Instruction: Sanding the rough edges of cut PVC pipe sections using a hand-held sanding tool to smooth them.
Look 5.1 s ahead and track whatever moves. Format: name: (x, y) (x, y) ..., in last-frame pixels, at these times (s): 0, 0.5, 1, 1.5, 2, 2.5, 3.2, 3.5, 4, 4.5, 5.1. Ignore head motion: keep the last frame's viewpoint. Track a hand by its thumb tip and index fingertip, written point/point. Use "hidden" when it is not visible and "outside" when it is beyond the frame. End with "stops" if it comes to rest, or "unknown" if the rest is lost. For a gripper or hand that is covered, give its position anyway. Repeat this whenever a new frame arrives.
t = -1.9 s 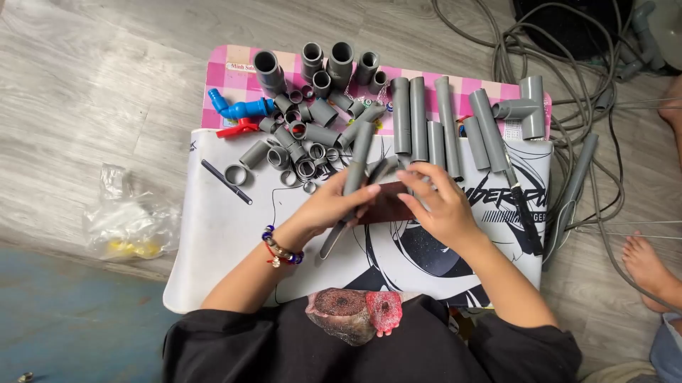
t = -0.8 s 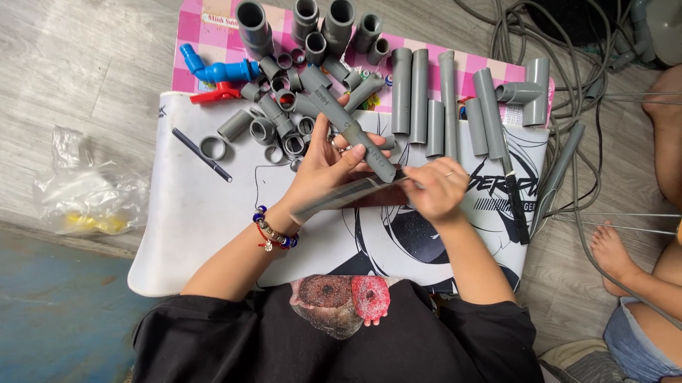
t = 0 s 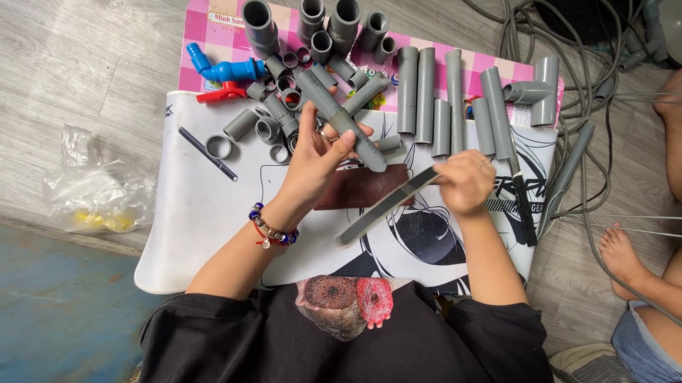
gray PVC pipe with tapered end and sleeve: (340, 120) (350, 125) (359, 131) (343, 120) (348, 129) (350, 130) (348, 132) (355, 138) (354, 138) (351, 135) (338, 116)
long black flexible sanding file: (391, 200) (390, 173) (396, 174) (373, 193) (389, 186) (370, 189) (384, 182) (367, 193) (391, 186) (388, 191) (397, 176)
left hand: (348, 132)/(329, 90) (357, 140)/(341, 85) (368, 148)/(354, 91) (348, 131)/(338, 93) (359, 143)/(343, 106) (365, 145)/(340, 105) (364, 147)/(336, 107) (372, 158)/(345, 110) (369, 155)/(351, 118) (365, 153)/(349, 114) (349, 133)/(330, 76)
right hand: (431, 165)/(432, 163) (441, 159)/(449, 156) (453, 150)/(452, 153) (419, 169)/(425, 170) (443, 156)/(441, 162) (429, 166)/(429, 174) (441, 163)/(444, 171) (420, 167)/(426, 174) (435, 174)/(456, 172) (429, 184)/(448, 181) (444, 155)/(456, 160)

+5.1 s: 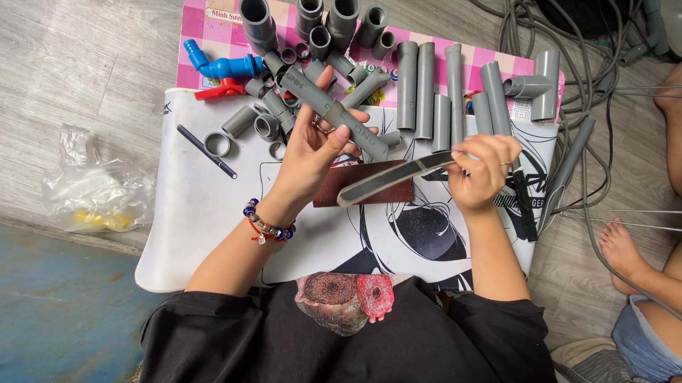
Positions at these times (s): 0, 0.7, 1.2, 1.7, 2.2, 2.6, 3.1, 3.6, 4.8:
gray PVC pipe with tapered end and sleeve: (336, 114) (350, 123) (356, 128) (355, 127) (354, 128) (354, 129) (355, 130) (355, 125) (368, 135)
long black flexible sanding file: (396, 173) (393, 173) (390, 184) (400, 176) (383, 182) (374, 184) (374, 191) (395, 180) (396, 186)
left hand: (348, 130)/(327, 73) (356, 138)/(347, 90) (362, 141)/(356, 98) (362, 142)/(355, 95) (363, 144)/(355, 97) (364, 143)/(354, 96) (364, 145)/(356, 100) (360, 139)/(354, 94) (374, 152)/(367, 102)
right hand: (443, 153)/(455, 157) (438, 159)/(442, 146) (435, 155)/(435, 151) (447, 151)/(445, 144) (429, 162)/(429, 151) (423, 164)/(422, 154) (419, 175)/(419, 160) (445, 160)/(447, 146) (436, 169)/(438, 150)

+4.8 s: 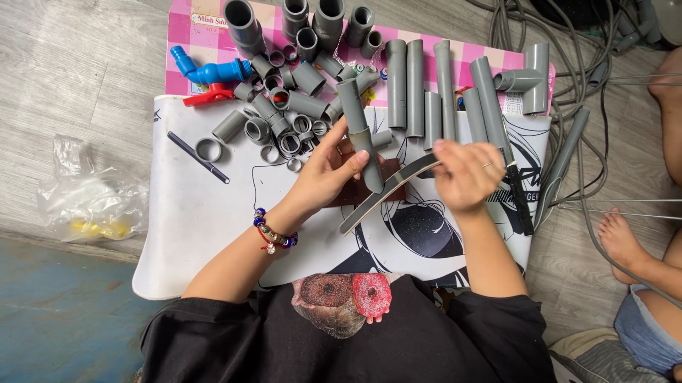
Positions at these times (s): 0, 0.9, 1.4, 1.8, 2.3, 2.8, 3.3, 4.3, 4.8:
gray PVC pipe with tapered end and sleeve: (360, 136) (344, 125) (343, 123) (340, 119) (330, 111) (336, 108) (317, 113) (309, 134) (310, 136)
long black flexible sanding file: (390, 186) (377, 199) (379, 201) (387, 182) (415, 202) (437, 207) (428, 202) (424, 201) (423, 199)
left hand: (367, 153)/(358, 102) (360, 149)/(343, 86) (360, 150)/(345, 88) (353, 144)/(340, 91) (335, 124)/(338, 93) (339, 131)/(334, 91) (332, 125)/(350, 118) (337, 127)/(359, 116) (336, 127)/(358, 119)
right hand: (430, 168)/(431, 149) (421, 162)/(420, 166) (419, 161)/(420, 167) (420, 159)/(416, 156) (422, 176)/(421, 168) (429, 168)/(427, 164) stops

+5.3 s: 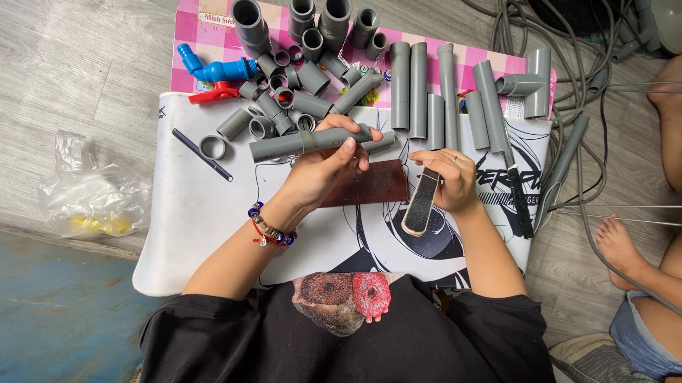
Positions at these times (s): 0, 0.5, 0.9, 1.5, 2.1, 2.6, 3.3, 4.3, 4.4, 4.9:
gray PVC pipe with tapered end and sleeve: (311, 141) (306, 129) (309, 137) (305, 116) (309, 128) (306, 127) (308, 125) (351, 123) (352, 122) (331, 119)
long black flexible sanding file: (421, 199) (420, 200) (421, 199) (421, 196) (421, 195) (418, 196) (420, 195) (397, 185) (386, 186) (395, 181)
left hand: (349, 136)/(355, 127) (339, 130)/(355, 119) (348, 136)/(357, 125) (331, 123)/(352, 123) (351, 139)/(360, 132) (342, 132)/(360, 131) (340, 127)/(358, 127) (338, 139)/(364, 147) (331, 133)/(364, 147) (346, 138)/(363, 125)

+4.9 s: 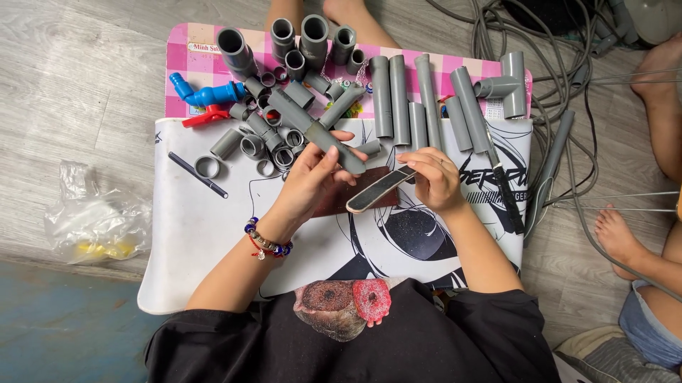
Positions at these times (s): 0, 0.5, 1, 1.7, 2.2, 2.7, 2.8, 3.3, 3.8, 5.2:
gray PVC pipe with tapered end and sleeve: (317, 132) (324, 145) (338, 147) (344, 154) (349, 156) (337, 150) (337, 147) (353, 142) (356, 144) (357, 146)
long black flexible sanding file: (383, 186) (389, 182) (390, 180) (369, 201) (353, 210) (424, 130) (477, 135) (378, 195) (374, 200) (386, 191)
left hand: (332, 149)/(348, 135) (349, 160)/(356, 137) (361, 174)/(353, 133) (366, 176)/(357, 148) (372, 182)/(363, 151) (362, 176)/(352, 143) (360, 174)/(350, 132) (363, 177)/(352, 123) stops
right hand: (411, 169)/(407, 161) (418, 164)/(413, 159) (414, 168)/(422, 153) (395, 189)/(401, 173) (379, 202)/(391, 189) (444, 152)/(439, 158) (482, 138)/(474, 144) (406, 184)/(404, 168) (399, 179)/(402, 175) (413, 183)/(418, 164)

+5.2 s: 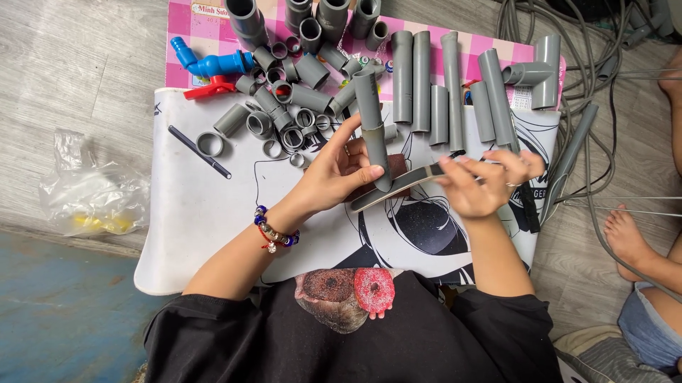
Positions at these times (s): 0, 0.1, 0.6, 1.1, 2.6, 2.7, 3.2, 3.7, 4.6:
long black flexible sanding file: (401, 183) (376, 192) (406, 176) (375, 192) (385, 192) (403, 179) (381, 198) (405, 177) (385, 194)
right hand: (431, 177)/(437, 156) (409, 189)/(414, 169) (435, 172)/(447, 151) (405, 187)/(411, 170) (412, 184)/(420, 162) (429, 168)/(441, 144) (404, 185)/(415, 163) (430, 164)/(444, 143) (413, 188)/(427, 167)

